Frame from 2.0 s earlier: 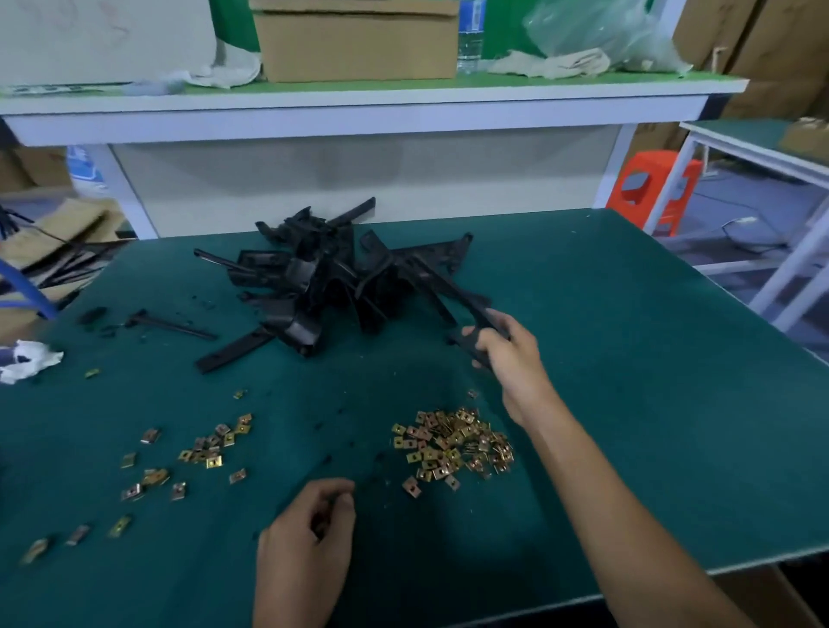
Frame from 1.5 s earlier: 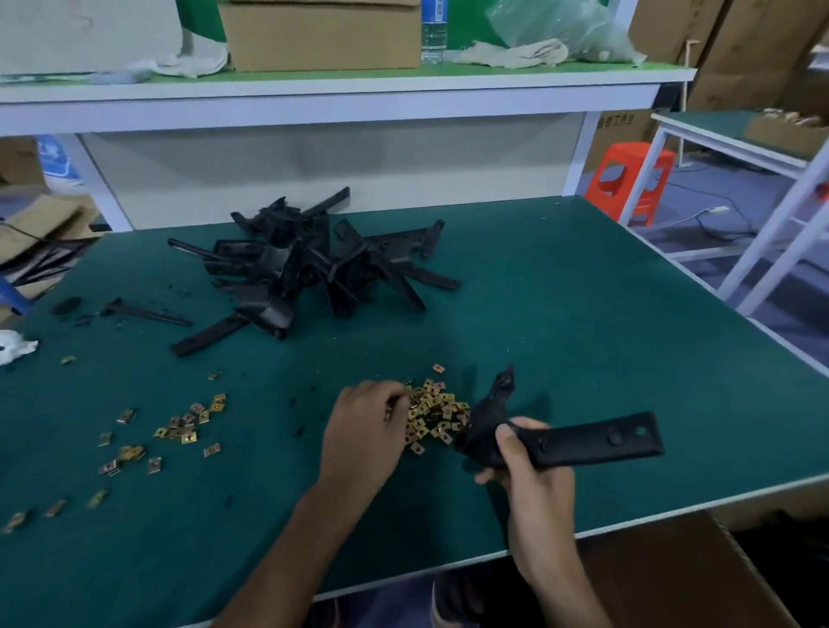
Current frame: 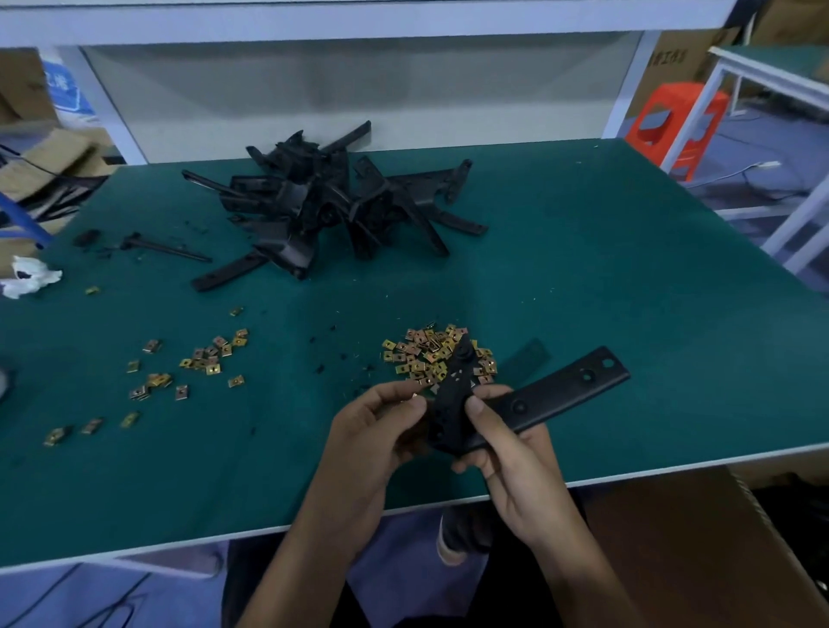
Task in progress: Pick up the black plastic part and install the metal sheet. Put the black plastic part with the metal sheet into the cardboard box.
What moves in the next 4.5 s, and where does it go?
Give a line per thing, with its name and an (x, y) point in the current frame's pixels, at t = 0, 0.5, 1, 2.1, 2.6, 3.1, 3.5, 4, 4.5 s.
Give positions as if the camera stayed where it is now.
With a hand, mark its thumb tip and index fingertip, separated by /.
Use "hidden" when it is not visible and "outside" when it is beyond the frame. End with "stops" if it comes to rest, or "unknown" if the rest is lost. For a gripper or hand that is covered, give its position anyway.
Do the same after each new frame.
black angled plastic part: (512, 408) (508, 408) (513, 416) (514, 407) (524, 408) (518, 406) (506, 404) (651, 462) hidden
small brass metal clip: (426, 398) (427, 413) (427, 413) (438, 415) (463, 425) (453, 425) (437, 427) (568, 437) hidden
small brass metal clip: hidden hidden hidden (419, 343) (449, 355) (455, 367) (445, 374) (594, 405) hidden
left hand: (421, 403)/(426, 393) (425, 415)/(426, 409) (434, 414)/(431, 407) (405, 346)/(420, 339) (453, 357)/(452, 385) (457, 366)/(444, 398) (444, 369)/(439, 396) unknown
right hand: (465, 402)/(466, 400) (465, 405)/(462, 402) (455, 402)/(459, 404) (468, 398)/(463, 406) (487, 391)/(479, 409) (482, 390)/(473, 411) (462, 383)/(459, 404) (602, 446)/(607, 432) (825, 508)/(793, 490)

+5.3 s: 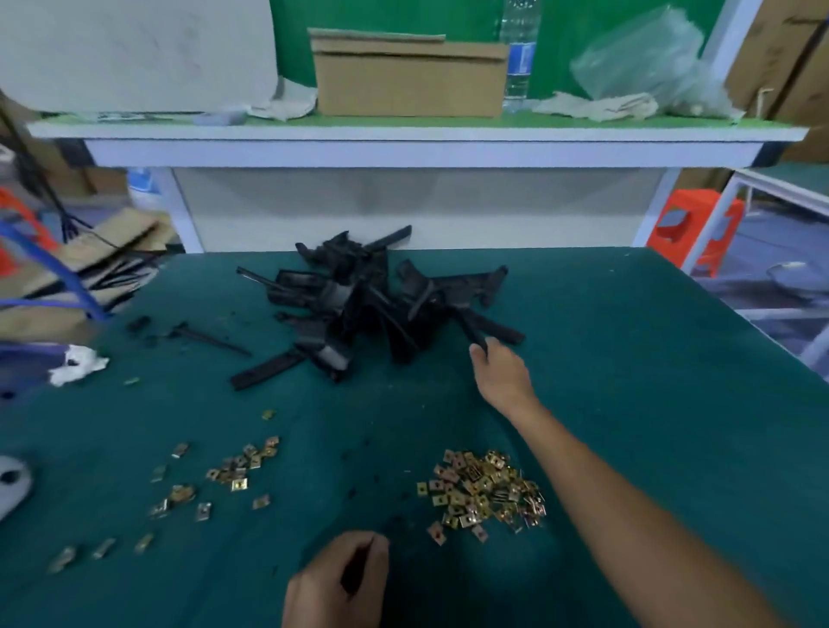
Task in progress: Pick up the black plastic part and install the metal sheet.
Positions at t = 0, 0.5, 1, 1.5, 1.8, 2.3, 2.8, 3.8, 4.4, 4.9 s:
black angled plastic part: (453, 312) (594, 514) (571, 610) (538, 567) (553, 566) (553, 569) (525, 569) (556, 565) stops
small brass metal clip: hidden hidden hidden (431, 492) (442, 543) (462, 555) (446, 576) (474, 541) (466, 544) (465, 549)
small brass metal clip: hidden hidden hidden hidden hidden hidden hidden (439, 537) (426, 511) (432, 513)
left hand: (391, 556)/(393, 568) (407, 551)/(417, 545) (483, 557)/(496, 591) (426, 495)/(431, 495) (433, 542)/(440, 523) (458, 563)/(464, 542) (447, 583)/(447, 560) (440, 550)/(437, 523) (414, 513)/(415, 513) (411, 509)/(449, 501)
right hand: (477, 344)/(483, 348) (684, 501)/(702, 546) (531, 606)/(523, 599) (506, 548)/(501, 558) (528, 556)/(515, 557) (507, 574)/(508, 567) (486, 575)/(496, 564) (520, 555)/(523, 555) (510, 553)/(518, 558) (513, 561)/(514, 559)

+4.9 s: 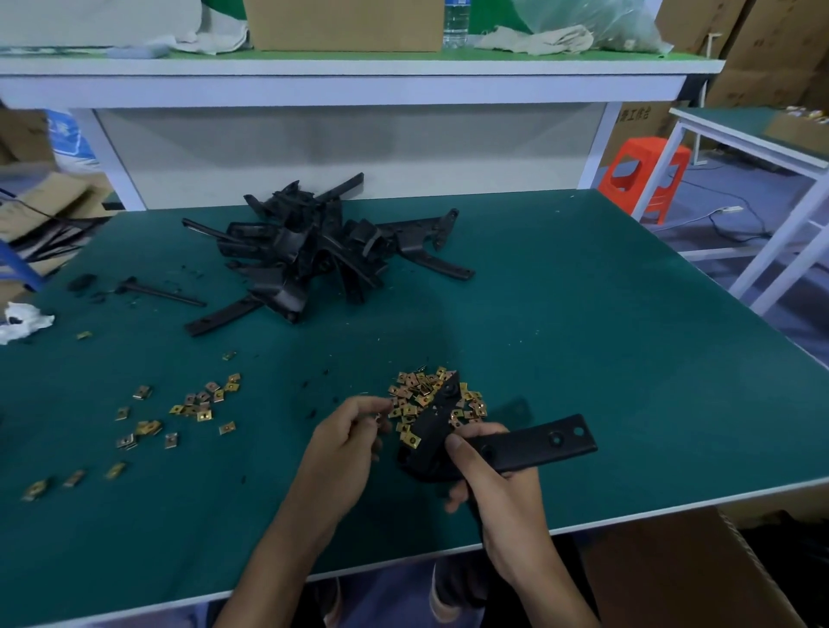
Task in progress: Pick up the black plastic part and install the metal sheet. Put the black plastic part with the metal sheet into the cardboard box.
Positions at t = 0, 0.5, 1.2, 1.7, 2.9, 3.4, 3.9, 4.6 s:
black angled plastic part: (490, 451) (480, 455) (479, 456) (473, 458) (606, 513) hidden hidden hidden
black angled plastic part: (427, 260) (427, 260) (427, 260) (427, 260) (427, 260) (427, 260) (465, 294) (512, 338)
small brass metal clip: (411, 439) (408, 461) (408, 471) (403, 479) (531, 483) hidden hidden hidden
small brass metal clip: (383, 417) (397, 402) (413, 418) (407, 426) (558, 452) hidden hidden hidden
left hand: (365, 417)/(397, 404) (392, 407)/(407, 394) (408, 419)/(418, 409) (403, 429)/(413, 420) unknown
right hand: (451, 442)/(454, 444) (440, 453)/(445, 454) (441, 455)/(445, 458) (435, 458)/(440, 464) (579, 501)/(580, 487) (805, 535)/(760, 518) unknown

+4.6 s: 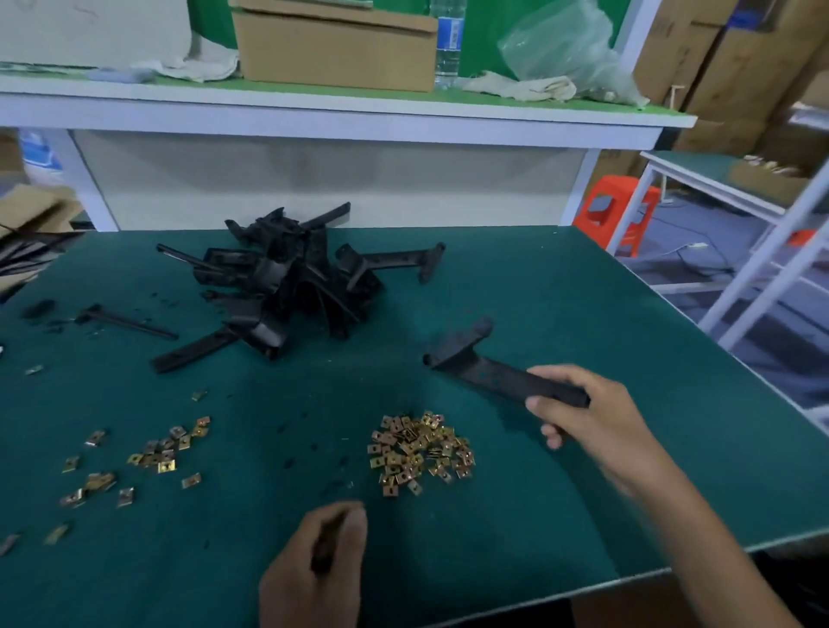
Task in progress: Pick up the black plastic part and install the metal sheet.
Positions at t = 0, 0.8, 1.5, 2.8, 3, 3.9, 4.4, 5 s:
black angled plastic part: (499, 375) (509, 514) (487, 494) (480, 490) (482, 488) (507, 494) stops
small brass metal clip: hidden hidden (386, 430) (408, 541) (414, 528) (441, 486) (440, 483) (460, 502)
left hand: (369, 509)/(372, 506) (440, 436)/(435, 403) (381, 433)/(390, 422) (413, 553)/(420, 508) (414, 536)/(420, 496) (465, 508)/(439, 473) (454, 499)/(429, 494) (458, 495)/(468, 500)
right hand: (530, 408)/(528, 382) (476, 508)/(477, 496) (450, 490)/(449, 486) (437, 511)/(433, 528) (442, 502)/(441, 518) (486, 487)/(472, 484) (485, 484)/(474, 481) (487, 493)/(463, 482)

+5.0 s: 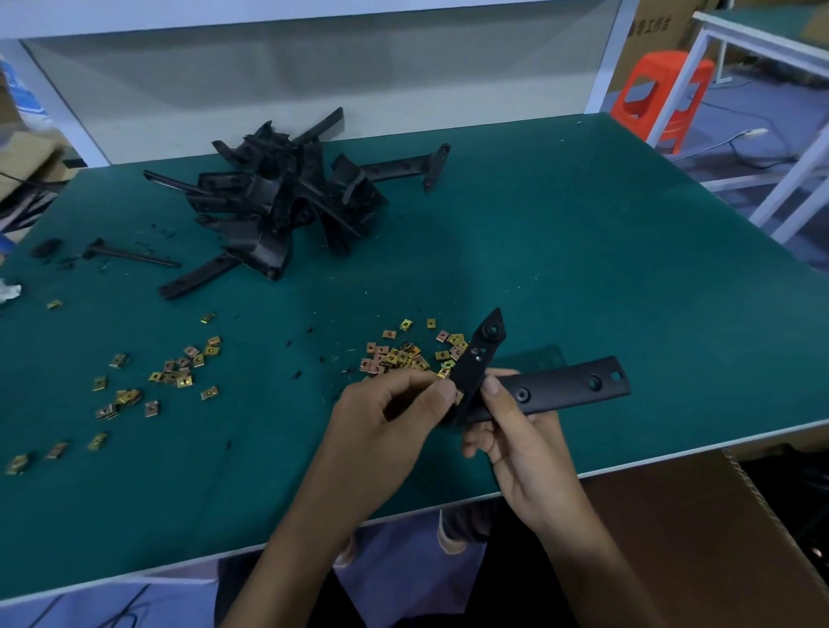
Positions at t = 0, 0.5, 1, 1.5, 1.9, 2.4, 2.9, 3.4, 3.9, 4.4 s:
small brass metal clip: (455, 394) (368, 350) (432, 389) (428, 393) (429, 393) (427, 398) (441, 390) (432, 394) (440, 393) (429, 409)
small brass metal clip: hidden hidden hidden hidden hidden hidden (427, 377) (422, 375) (411, 365) (414, 349)
left hand: (452, 387)/(463, 391) (365, 339)/(379, 355) (425, 379)/(440, 404) (420, 385)/(433, 409) (426, 347)/(431, 389) (401, 312)/(399, 312) (424, 378)/(437, 372) (422, 380)/(423, 367) (407, 367)/(412, 355) (412, 352)/(418, 345)
right hand: (483, 384)/(463, 379) (483, 387)/(474, 389) (475, 387)/(465, 392) (471, 384)/(464, 391) (469, 377)/(462, 389) (470, 385)/(462, 391) (476, 381)/(467, 389) (467, 382)/(464, 389) (477, 382)/(466, 388) (467, 394)/(461, 398)

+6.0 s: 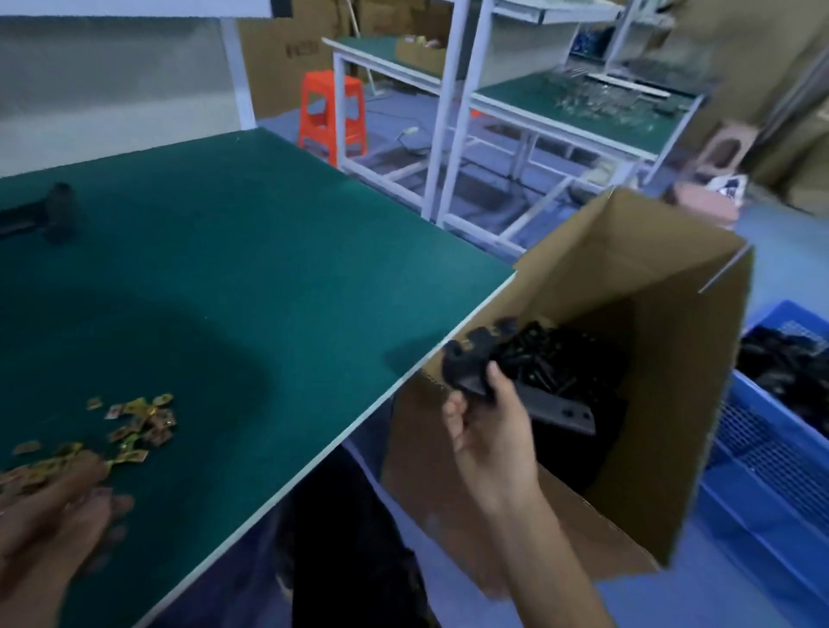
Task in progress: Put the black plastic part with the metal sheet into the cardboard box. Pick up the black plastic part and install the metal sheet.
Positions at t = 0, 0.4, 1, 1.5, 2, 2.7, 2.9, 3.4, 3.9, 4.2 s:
black angled plastic part: hidden hidden hidden hidden hidden (13, 310) (213, 478) (183, 414) (165, 428) (165, 428)

